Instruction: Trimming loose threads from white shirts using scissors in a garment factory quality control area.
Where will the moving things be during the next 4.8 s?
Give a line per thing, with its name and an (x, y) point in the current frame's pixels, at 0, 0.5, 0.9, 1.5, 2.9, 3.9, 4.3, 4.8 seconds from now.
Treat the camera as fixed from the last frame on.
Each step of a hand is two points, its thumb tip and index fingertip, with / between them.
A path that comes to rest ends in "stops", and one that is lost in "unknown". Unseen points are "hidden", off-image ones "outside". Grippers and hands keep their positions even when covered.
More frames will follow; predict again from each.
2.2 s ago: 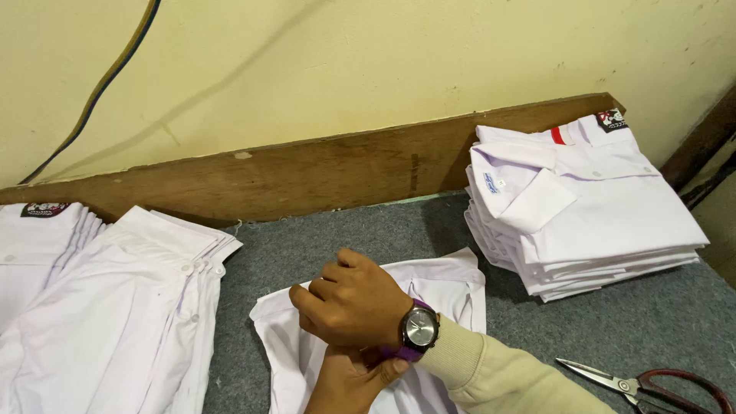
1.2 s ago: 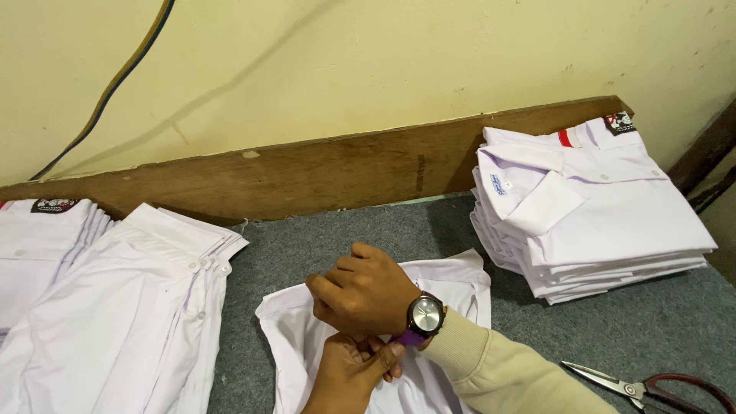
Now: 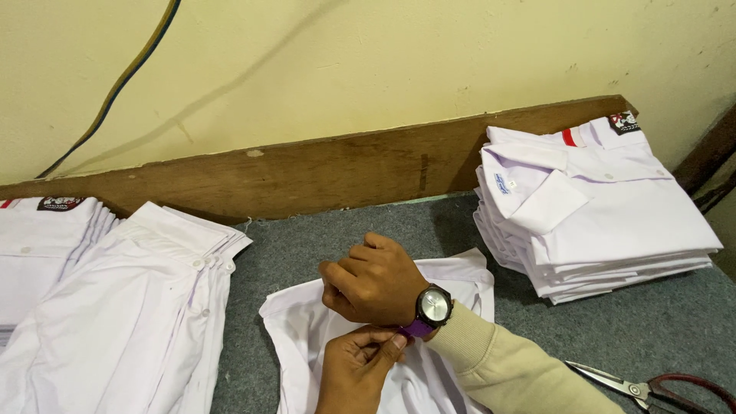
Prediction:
left hand: (402, 339)/(402, 340) (410, 346)/(410, 337) (408, 343)/(410, 342) (410, 346)/(395, 321) (405, 342)/(397, 343) (409, 348)/(403, 338) stops
right hand: (329, 275)/(332, 275) (325, 283)/(326, 282) (324, 285)/(326, 285) (329, 256)/(316, 265) (352, 233)/(341, 242) (357, 232)/(347, 242) (349, 241)/(339, 252) (348, 243)/(337, 254)

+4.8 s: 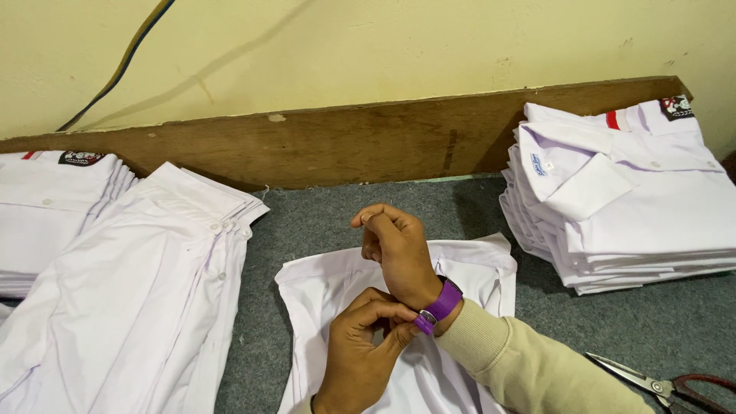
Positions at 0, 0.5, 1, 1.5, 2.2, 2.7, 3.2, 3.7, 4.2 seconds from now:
left hand: (421, 324)/(415, 316) (432, 345)/(414, 331) (432, 343)/(411, 335) (435, 345)/(416, 335) (434, 332)/(417, 317) (430, 332)/(415, 314) (434, 341)/(411, 322) (429, 331)/(416, 307) (435, 334)/(415, 321)
right hand: (367, 216)/(354, 227) (372, 215)/(359, 226) (374, 221)/(362, 230) (382, 220)/(371, 229) (404, 205)/(394, 213) (404, 215)/(394, 225) (396, 225)/(386, 233) (403, 222)/(391, 231) (400, 228)/(389, 239)

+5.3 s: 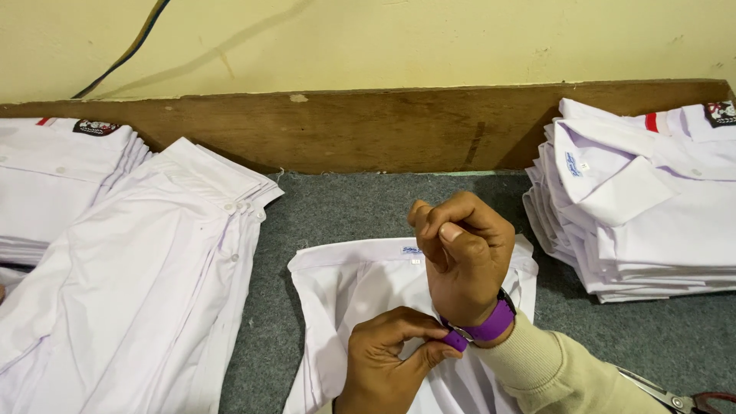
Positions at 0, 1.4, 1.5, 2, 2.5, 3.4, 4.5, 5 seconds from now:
left hand: (459, 345)/(450, 336) (455, 345)/(433, 323) (448, 337)/(434, 324) (457, 338)/(442, 303) (465, 357)/(439, 326) (452, 327)/(432, 327) (445, 319)/(419, 314) unknown
right hand: (446, 231)/(430, 240) (437, 206)/(425, 217) (437, 205)/(425, 218) (445, 213)/(433, 221) (428, 233)/(415, 241) (434, 226)/(420, 234) (447, 210)/(436, 219) (361, 291)/(358, 289)

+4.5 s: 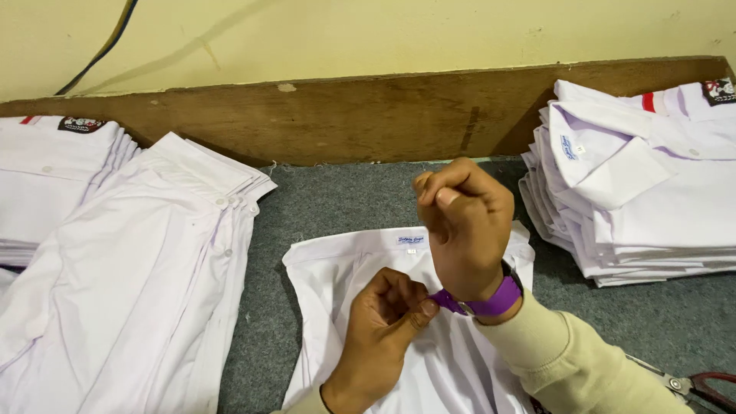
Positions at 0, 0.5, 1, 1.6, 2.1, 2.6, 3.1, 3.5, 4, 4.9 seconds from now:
white collared shirt: (414, 339) (414, 339) (414, 339) (403, 345) (385, 352) (394, 331) (404, 314) (410, 302) stops
right hand: (436, 196)/(426, 206) (351, 281)/(348, 279) (323, 322)/(335, 303) (433, 232)/(434, 217) (460, 258)/(477, 246) (446, 218)/(447, 194) (406, 265)/(397, 226) (422, 244)/(423, 214) (434, 244)/(431, 208) (441, 229)/(447, 205)

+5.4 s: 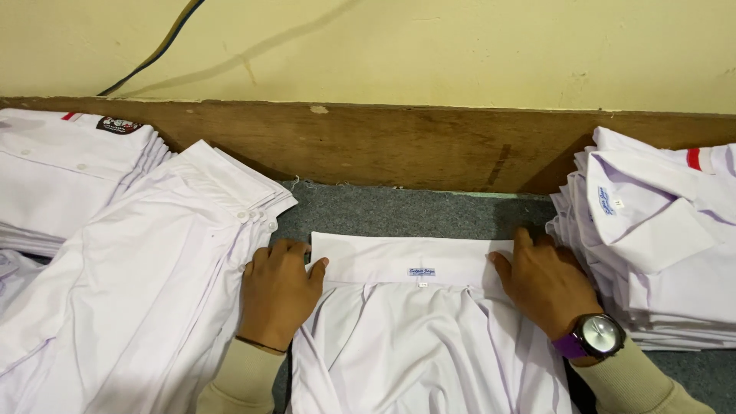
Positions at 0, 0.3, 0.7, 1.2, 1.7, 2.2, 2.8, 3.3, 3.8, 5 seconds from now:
white collared shirt: (423, 338) (417, 340) (423, 352) (426, 361) (420, 366) (417, 351) (415, 351) (416, 348) (418, 349) (417, 362)
left hand: (323, 259)/(304, 252) (311, 259)/(309, 253) (316, 271)/(311, 246) (323, 269)/(327, 251) (317, 269)/(296, 229) (307, 265)/(295, 217) (306, 271)/(307, 254) (303, 265)/(306, 257) (299, 259)/(300, 261) (423, 318)/(415, 275)
right hand: (496, 257)/(521, 244) (494, 259)/(504, 227) (607, 398)/(606, 335) outside (510, 271)/(507, 247) (533, 267)/(521, 258) (516, 277)/(510, 264) (523, 275)/(516, 267) (536, 270)/(531, 267) (438, 320)/(441, 274)

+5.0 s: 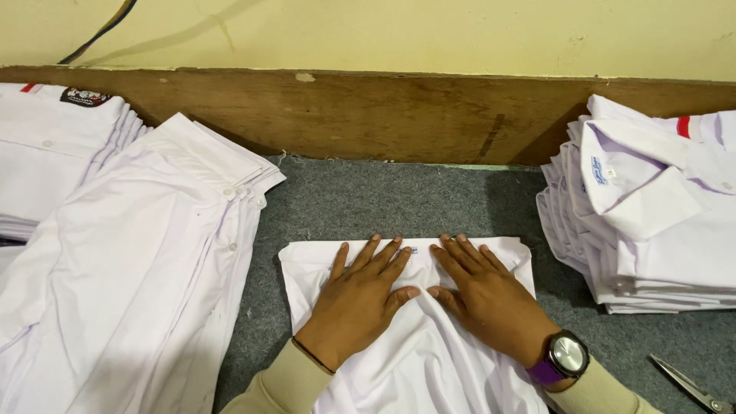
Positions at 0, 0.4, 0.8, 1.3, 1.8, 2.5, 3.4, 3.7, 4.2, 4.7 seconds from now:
white collared shirt: (412, 334) (410, 331) (410, 330) (409, 327) (414, 316) (416, 316) (419, 318) (416, 317) stops
left hand: (417, 291)/(408, 250) (385, 279)/(366, 241) (321, 260)/(301, 234) (290, 256)/(284, 245) (302, 236)/(298, 244) (284, 235)/(287, 233) (289, 235)/(311, 239) (288, 234)/(310, 236) (318, 251)/(316, 237) (323, 253)/(315, 236)
right hand: (431, 293)/(434, 248) (436, 292)/(444, 246) (453, 283)/(464, 243) (501, 252)/(510, 226) (508, 246)/(493, 238) (527, 244)/(512, 236) (533, 238)/(509, 238) (527, 241)/(508, 243) (506, 255)/(501, 241) (501, 255)/(498, 240)

